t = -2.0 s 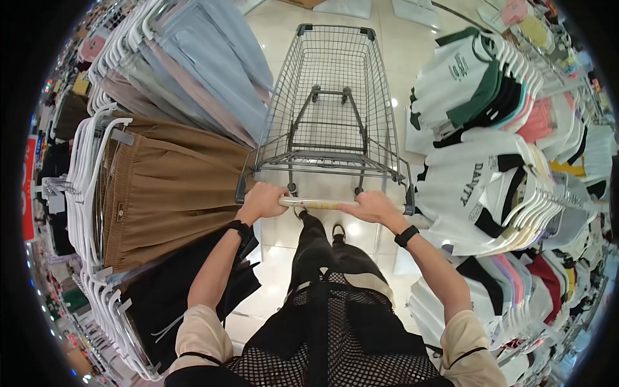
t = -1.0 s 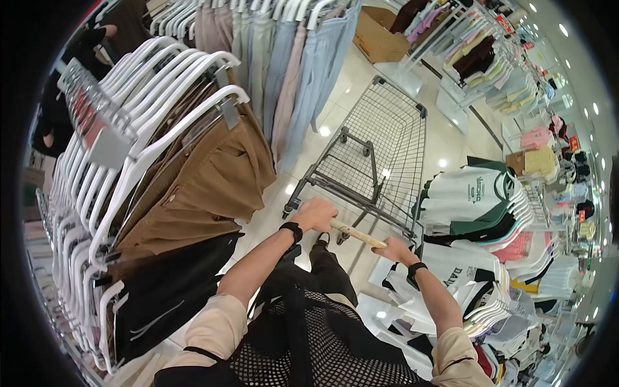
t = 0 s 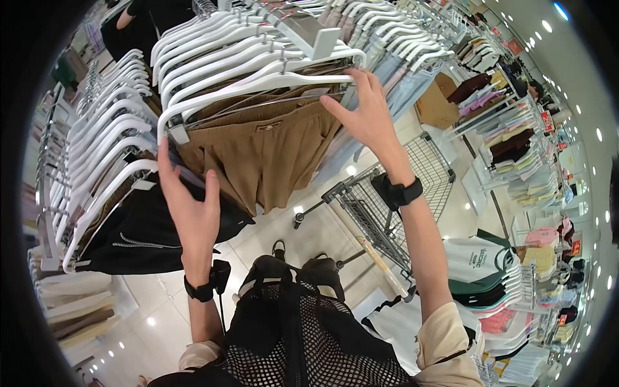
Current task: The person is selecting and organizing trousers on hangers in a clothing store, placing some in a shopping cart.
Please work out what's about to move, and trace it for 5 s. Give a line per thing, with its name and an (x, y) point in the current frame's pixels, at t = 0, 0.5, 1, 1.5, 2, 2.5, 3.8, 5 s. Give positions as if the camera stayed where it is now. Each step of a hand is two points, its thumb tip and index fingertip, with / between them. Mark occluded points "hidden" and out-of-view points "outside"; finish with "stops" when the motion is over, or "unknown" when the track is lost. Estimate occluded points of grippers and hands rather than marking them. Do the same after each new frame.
brown shorts on hanger: (263, 150) (300, 166) (353, 256) (399, 233) (356, 240) (371, 237) (388, 242) (305, 221)
brown shorts on hanger: hidden (270, 134) (270, 134) (270, 134) (270, 134) (270, 134) (270, 134) (288, 156)
left hand: (208, 170)/(167, 138) (209, 173)/(177, 157) (311, 271)/(317, 245) (327, 246)/(316, 243) (334, 241)/(334, 228) (364, 222)/(370, 209) (353, 231)/(359, 212) (234, 207)/(231, 183)
right hand: (327, 101)/(352, 71) (389, 120)/(402, 132) (458, 267)/(467, 272) (475, 217)/(478, 224) (407, 221)/(408, 226) (402, 248)/(402, 245) (418, 270)/(425, 262) (362, 97)/(368, 94)

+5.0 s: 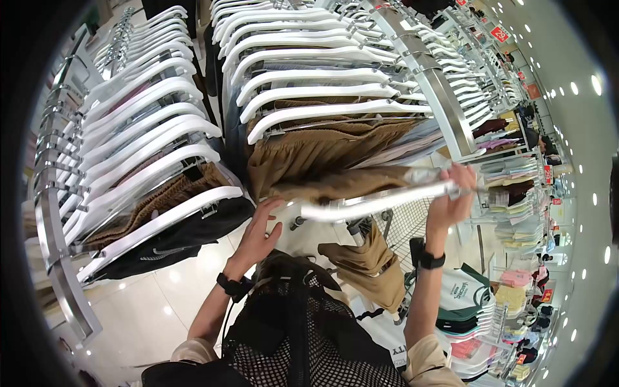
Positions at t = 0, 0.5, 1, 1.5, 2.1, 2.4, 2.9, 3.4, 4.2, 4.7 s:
brown shorts on hanger: (348, 189) (328, 248) (408, 268) (370, 254) (378, 267) (378, 267) (378, 267) (378, 267) hidden hidden
brown shorts on hanger: (314, 150) (314, 150) (314, 150) (314, 150) (314, 150) (320, 153) (316, 161) (329, 218) (358, 263) (394, 249)
left hand: (279, 225)/(281, 201) (321, 273)/(330, 251) (311, 267)/(311, 261) (326, 272)/(326, 263) (330, 250)/(330, 242) (311, 240)/(314, 231) (280, 242)/(285, 237) (287, 231)/(287, 215) (303, 276)/(302, 267) (331, 275)/(327, 263)
right hand: (442, 169)/(450, 171) (431, 284)/(445, 287) (486, 275)/(488, 282) (416, 240)/(419, 244) (408, 227)/(406, 219) (411, 147)/(439, 124) (399, 117)/(412, 100) (411, 193)/(419, 196) (436, 288)/(437, 296) (456, 240)/(459, 251)

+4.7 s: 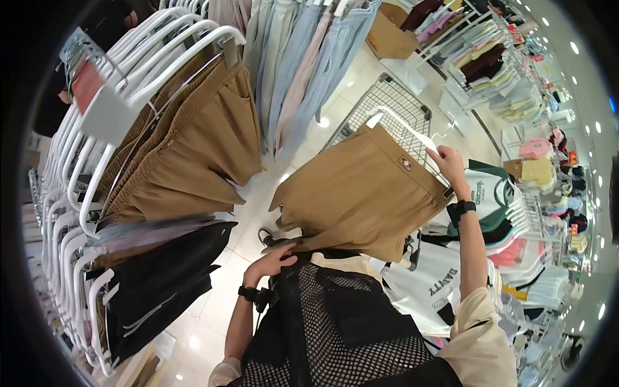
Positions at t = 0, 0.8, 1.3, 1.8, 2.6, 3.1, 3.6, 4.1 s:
brown shorts on hanger: (360, 193) (324, 212) (334, 208) (334, 208) (334, 208) (334, 208) hidden hidden
brown shorts on hanger: (193, 155) (193, 155) (193, 155) (189, 165) (250, 237) (283, 284) (380, 264) (356, 205)
left hand: (298, 259)/(295, 245) (310, 259)/(305, 250) (280, 244)/(279, 234) (238, 261)/(238, 250) (237, 259)/(229, 245) (295, 289)/(295, 276) (342, 268)/(332, 262) (324, 244)/(329, 228)
right hand: (428, 150)/(441, 159) (373, 198)/(370, 191) (319, 177)/(307, 147) (183, 86)/(184, 55) (258, 282)/(276, 283) (359, 353)/(373, 346) (463, 281)/(465, 274) (406, 172)/(410, 160)

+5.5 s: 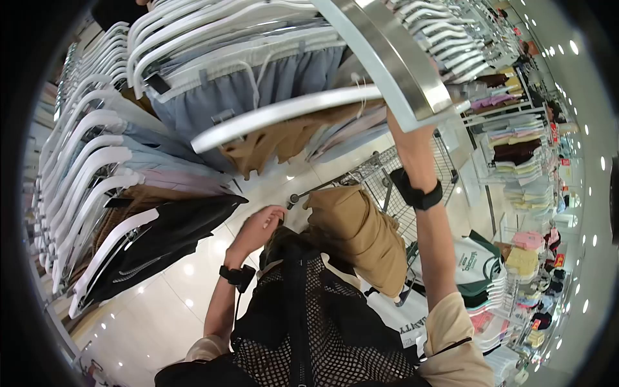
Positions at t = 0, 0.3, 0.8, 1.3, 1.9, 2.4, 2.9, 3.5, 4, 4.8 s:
brown trousers on hanger: (285, 135) (296, 188) (303, 276) (395, 261) (329, 200) stops
blue shorts with white waistband: (242, 92) (242, 92) (242, 92) (242, 92) (242, 92) (248, 110) (284, 127) (280, 246) (379, 298) (362, 249)
left hand: (277, 219)/(283, 211) (225, 199)/(225, 188) (298, 289)/(302, 280) (322, 308)/(318, 300) (297, 262)/(298, 241) (267, 225)/(269, 208) (258, 230)/(265, 221) (242, 233)/(239, 219) (317, 309)/(323, 302) (309, 265)/(315, 254)
right hand: (379, 71)/(390, 64) (361, 181)/(381, 189) (441, 325)/(457, 322) (483, 265)/(485, 272) (376, 217)/(384, 207) (279, 15)/outside (389, 59)/(394, 47) (366, 331)/(380, 324) (470, 339)/(478, 333) (402, 212)/(403, 203)

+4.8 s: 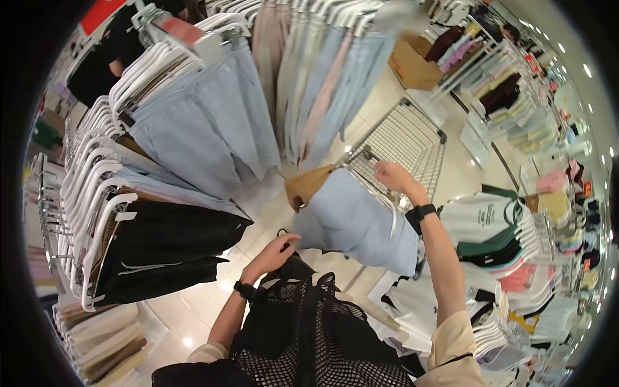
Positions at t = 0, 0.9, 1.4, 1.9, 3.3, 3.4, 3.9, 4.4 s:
light blue shorts on hanger: (208, 126) (213, 126) (264, 156) (274, 138) (388, 226) (396, 214) (362, 213) (360, 216)
left hand: (293, 248)/(298, 237) (236, 219)/(239, 211) (201, 201)/(195, 190) (201, 178)/(217, 162) (319, 255)/(320, 263) (318, 246)/(315, 254) (294, 208)/(301, 210) (270, 193)/(278, 191)
right hand: (376, 176)/(376, 167) (173, 52)/(167, 35) (260, 87)/(253, 72) (305, 73)/(328, 74) (474, 193)/(476, 193) (469, 171)/(473, 171) (385, 191)/(392, 179) (244, 73)/(241, 49)

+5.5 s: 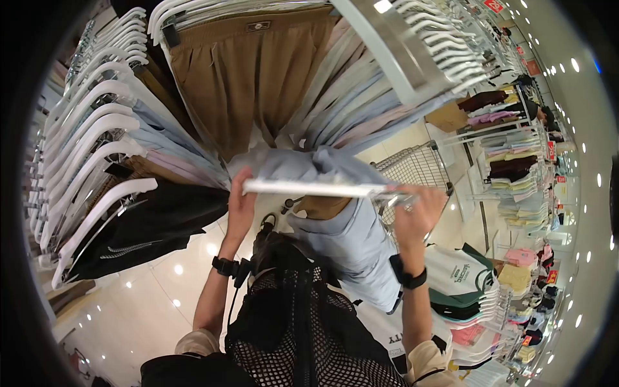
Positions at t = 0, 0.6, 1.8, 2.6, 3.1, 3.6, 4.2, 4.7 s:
blue shorts with white waistband: (309, 174) (309, 302) (384, 251) (368, 248) stops
brown shorts on hanger: (247, 77) (247, 77) (247, 77) (247, 77) (239, 81) (260, 73) (272, 207) (277, 256)
left hand: (255, 188)/(249, 169) (340, 312)/(343, 303) (325, 250)/(331, 239) (275, 207)/(284, 200) (273, 211)/(279, 204) (274, 215)/(280, 210) (243, 164)/(264, 160) (289, 284)/(293, 279)
right hand: (393, 193)/(399, 192) (437, 346)/(446, 346) (446, 232)/(451, 231) (325, 10)/outside outside (371, 12)/(379, 18) (330, 232)/(343, 235) (387, 302)/(395, 301)

